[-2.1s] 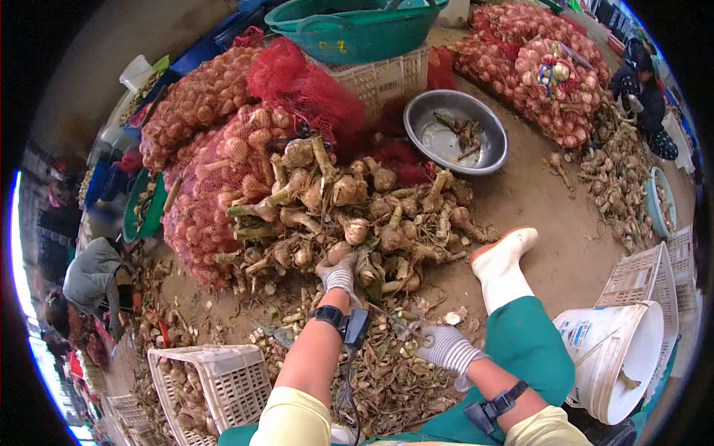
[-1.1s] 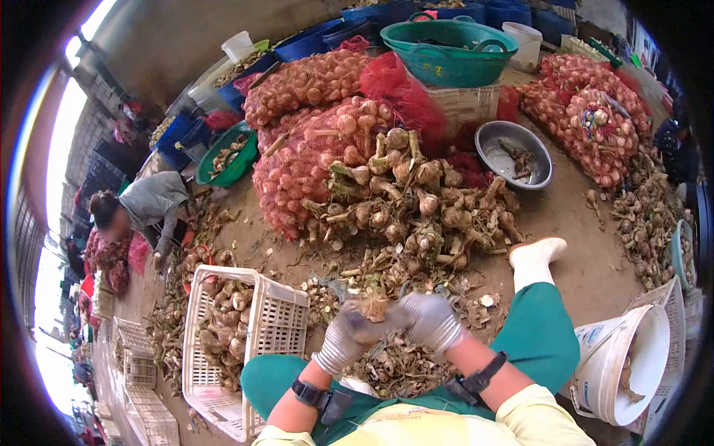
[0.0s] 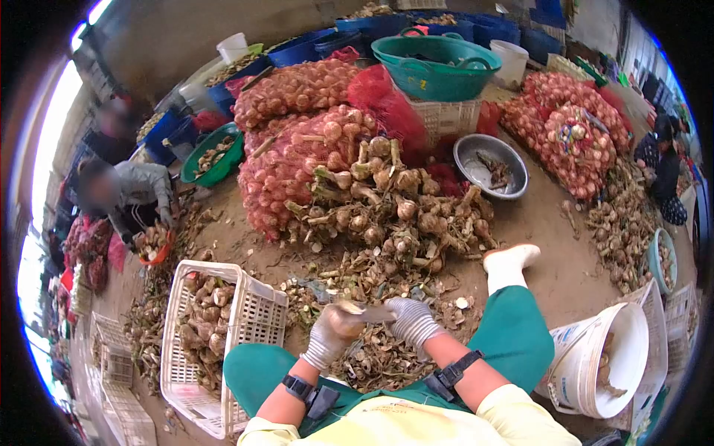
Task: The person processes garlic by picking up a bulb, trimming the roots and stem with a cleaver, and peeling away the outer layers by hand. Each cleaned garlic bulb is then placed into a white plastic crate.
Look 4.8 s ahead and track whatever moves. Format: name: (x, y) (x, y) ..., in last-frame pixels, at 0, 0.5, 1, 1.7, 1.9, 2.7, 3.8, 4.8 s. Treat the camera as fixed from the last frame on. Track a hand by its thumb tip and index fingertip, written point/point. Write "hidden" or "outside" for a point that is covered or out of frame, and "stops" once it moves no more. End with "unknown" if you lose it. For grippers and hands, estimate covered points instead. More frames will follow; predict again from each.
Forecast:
steel cleaver: (368, 313) (377, 293) (472, 270) (367, 304) (422, 296) (436, 269) (380, 294) (404, 261)
garlic bulb with stem: (346, 322) (376, 329) (441, 319) (368, 312) (341, 315) hidden hidden hidden
garlic bulb with stem: hidden hidden hidden hidden hidden (400, 239) (342, 306) (354, 302)
left hand: (350, 323)/(352, 313) (377, 343)/(372, 311) (345, 311)/(341, 308) (379, 324)/(371, 316) (352, 306)/(349, 298) (408, 248)/(391, 234) (360, 325)/(346, 290) (374, 315)/(353, 286)
right hand: (399, 318)/(394, 310) (375, 331)/(377, 314) (453, 316)/(446, 301) (411, 306)/(410, 304) (442, 319)/(440, 311) (449, 290)/(454, 282) (399, 311)/(399, 297) (395, 305)/(400, 295)

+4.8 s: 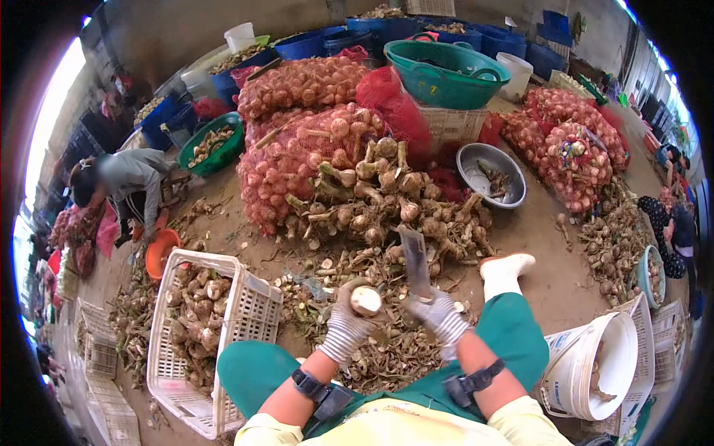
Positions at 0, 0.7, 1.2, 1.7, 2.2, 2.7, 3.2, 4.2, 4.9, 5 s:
steel cleaver: (415, 262) (375, 282) (427, 292) (442, 270) (396, 288) (399, 301) (421, 286) (361, 327) (437, 280) (450, 280)
garlic bulb with stem: (365, 301) (326, 293) (233, 273) hidden hidden hidden hidden hidden hidden hidden
garlic bulb with stem: hidden hidden hidden (397, 252) (361, 305) (361, 318) (351, 319) (358, 309) (212, 282) (210, 288)
left hand: (385, 314)/(364, 285) (329, 286)/(319, 280) (234, 250)/(237, 251) (403, 254)/(391, 246) (361, 302)/(361, 294) (358, 306)/(371, 308) (362, 312)/(360, 301) (348, 310)/(364, 306) (234, 273)/(240, 273) (205, 277)/(216, 271)
right hand: (406, 305)/(408, 296) (377, 318)/(382, 312) (431, 315)/(439, 307) (449, 292)/(458, 289) (411, 298)/(411, 289) (409, 308)/(412, 300) (419, 322)/(425, 310) (397, 320)/(395, 314) (455, 296)/(460, 291) (468, 295)/(470, 291)

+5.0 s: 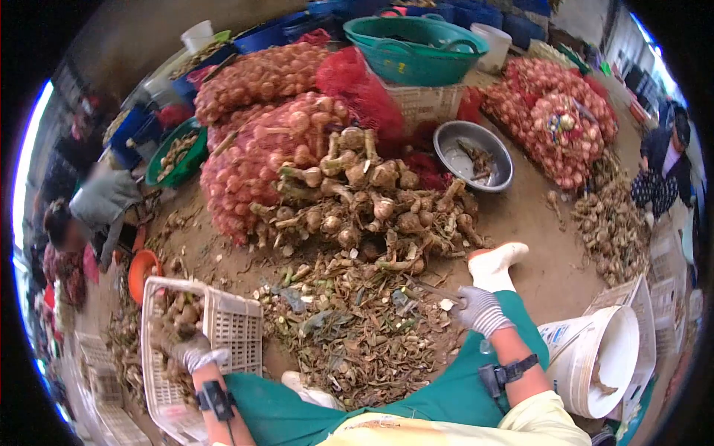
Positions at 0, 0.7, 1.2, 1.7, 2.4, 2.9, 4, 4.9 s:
steel cleaver: (433, 290) (455, 274) (426, 288) (330, 369) (321, 376) (429, 274) (409, 310) (415, 291)
garlic bulb with stem: hidden (413, 260) (373, 293) (325, 334) (326, 331) (324, 352) (181, 335) hidden
left hand: (171, 317)/(181, 307) (409, 273)/(401, 257) (388, 323)/(385, 287) (335, 355)/(343, 335) (331, 344)/(343, 338) (309, 336)/(324, 325) (191, 337)/(183, 327) (351, 288)/(355, 277)
right hand: (454, 306)/(457, 299) (478, 285)/(476, 280) (442, 306)/(441, 300) (373, 356)/(371, 346) (365, 370)/(368, 361) (414, 311)/(418, 307) (421, 341)/(431, 329) (429, 310)/(436, 306)

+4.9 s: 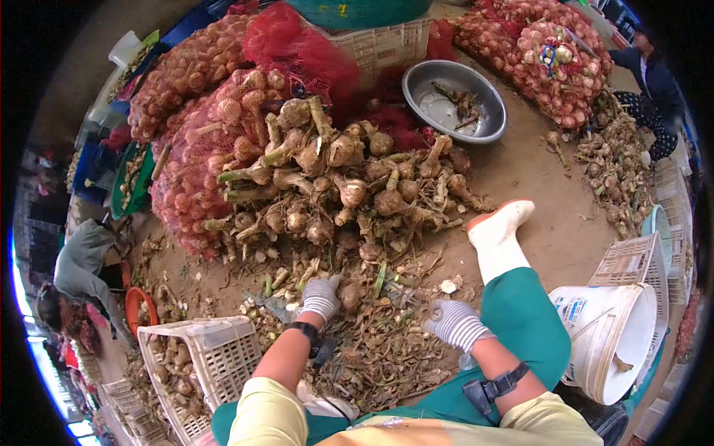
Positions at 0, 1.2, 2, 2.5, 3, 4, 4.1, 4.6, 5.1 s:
steel cleaver: (407, 299) (393, 336) (383, 409) (363, 429) (340, 437) (384, 396) (334, 424) (325, 410) (334, 390)
garlic bulb with stem: (350, 295) (351, 442) (354, 418) (334, 418) (332, 415) (346, 424) (347, 413) (343, 433) (337, 421)
left hand: (335, 294)/(336, 279) (363, 439)/(356, 425) (372, 436)/(337, 401) (359, 430)/(330, 398) (336, 425)/(341, 407) (334, 416)/(349, 404) (346, 411)/(350, 395) (339, 423)/(324, 417) (319, 434)/(334, 394)
right hand: (427, 323)/(434, 311) (421, 351)/(422, 342) outside/(379, 422) (357, 439)/(361, 428) (374, 426)/(369, 424) (387, 408)/(387, 402) (377, 429)/(365, 417) (364, 440)/(350, 413) (366, 425)/(357, 393)

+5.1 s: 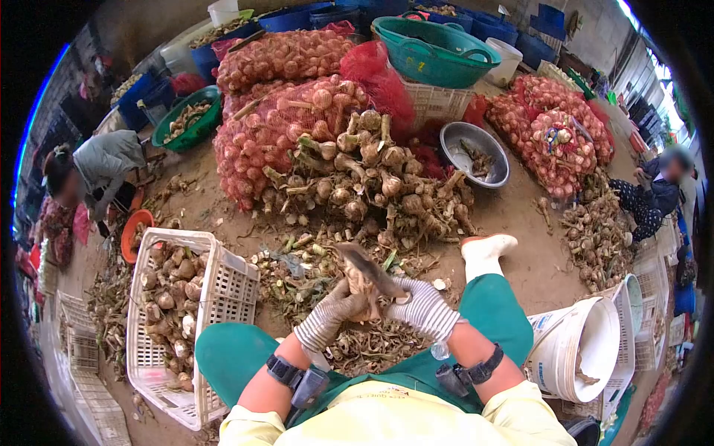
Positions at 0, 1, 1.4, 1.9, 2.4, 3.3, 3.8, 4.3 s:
steel cleaver: (370, 271) (381, 298) (412, 247) (407, 244) (392, 256) (438, 267) (345, 264) (358, 303)
garlic bulb with stem: (364, 301) (364, 311) (363, 314) (370, 324) (364, 328) (328, 276) (343, 284) (349, 289)
left hand: (358, 289)/(367, 278) (370, 318)/(366, 303) (376, 306)/(364, 297) (376, 312)/(374, 304) (365, 312)/(366, 305) (294, 262)/(314, 260) (337, 273)/(341, 272) (339, 270)/(342, 268)
right hand: (388, 308)/(383, 284) (417, 306)/(405, 269) (391, 296)/(402, 285) (388, 298)/(388, 285) (377, 307)/(381, 291) (431, 272)/(442, 264) (353, 294)/(364, 287) (352, 308)/(357, 301)

